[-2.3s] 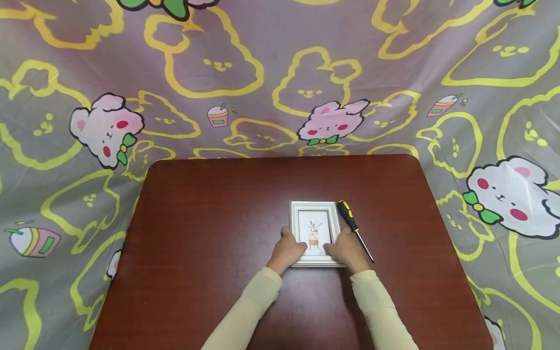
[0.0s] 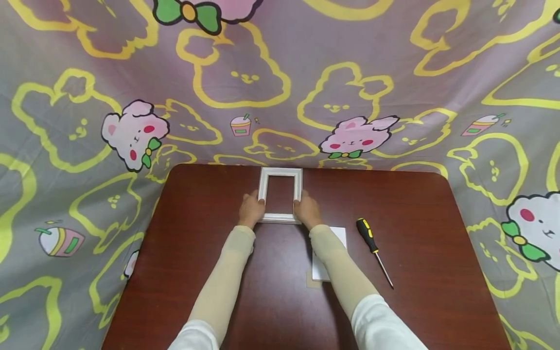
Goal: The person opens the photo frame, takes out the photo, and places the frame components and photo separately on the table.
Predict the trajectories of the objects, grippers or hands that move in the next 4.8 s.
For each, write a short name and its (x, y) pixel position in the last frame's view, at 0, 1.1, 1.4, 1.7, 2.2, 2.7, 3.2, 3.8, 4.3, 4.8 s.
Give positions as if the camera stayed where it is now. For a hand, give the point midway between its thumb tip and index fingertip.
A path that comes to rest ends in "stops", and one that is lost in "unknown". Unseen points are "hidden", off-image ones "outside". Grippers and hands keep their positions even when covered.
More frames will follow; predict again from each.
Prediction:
clear plastic sheet: hidden (330, 256) (330, 259) (331, 250) (331, 219) (331, 204) stops
flower photo: (329, 254) (329, 254) (329, 254) (329, 254) (329, 254) (329, 254) (329, 254) (330, 261) (334, 277) (327, 279)
brown cardboard backing: (313, 280) (313, 280) (313, 280) (313, 280) (313, 280) (313, 280) (313, 280) (317, 290) (320, 310) (314, 314)
left hand: (258, 194) (315, 256) (315, 259) (320, 257) (322, 225) (322, 213) (323, 214) (314, 253) (318, 271) (311, 271)
right hand: (299, 196) (346, 261) (345, 265) (347, 257) (342, 227) (341, 216) (340, 219) (344, 262) (343, 283) (337, 281)

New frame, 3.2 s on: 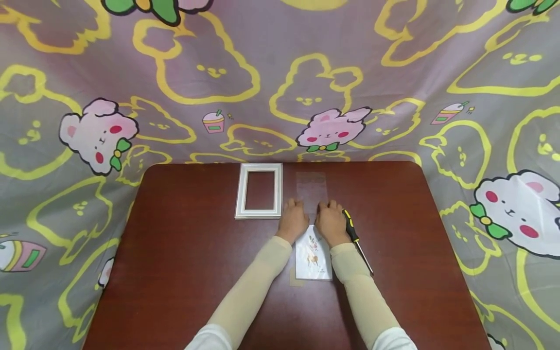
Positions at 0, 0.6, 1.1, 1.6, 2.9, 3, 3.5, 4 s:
flower photo: (313, 253) (312, 254) (316, 269) (309, 271) (254, 273) (256, 271) (307, 272) (320, 274)
brown cardboard backing: (296, 278) (298, 283) (301, 303) (294, 306) (233, 311) (244, 284) stops
left hand: (304, 208) (296, 247) (301, 265) (294, 265) (237, 270) (240, 268) (283, 268) (259, 271)
right hand: (321, 211) (326, 253) (325, 274) (319, 273) (272, 272) (276, 269) (325, 263) (325, 268)

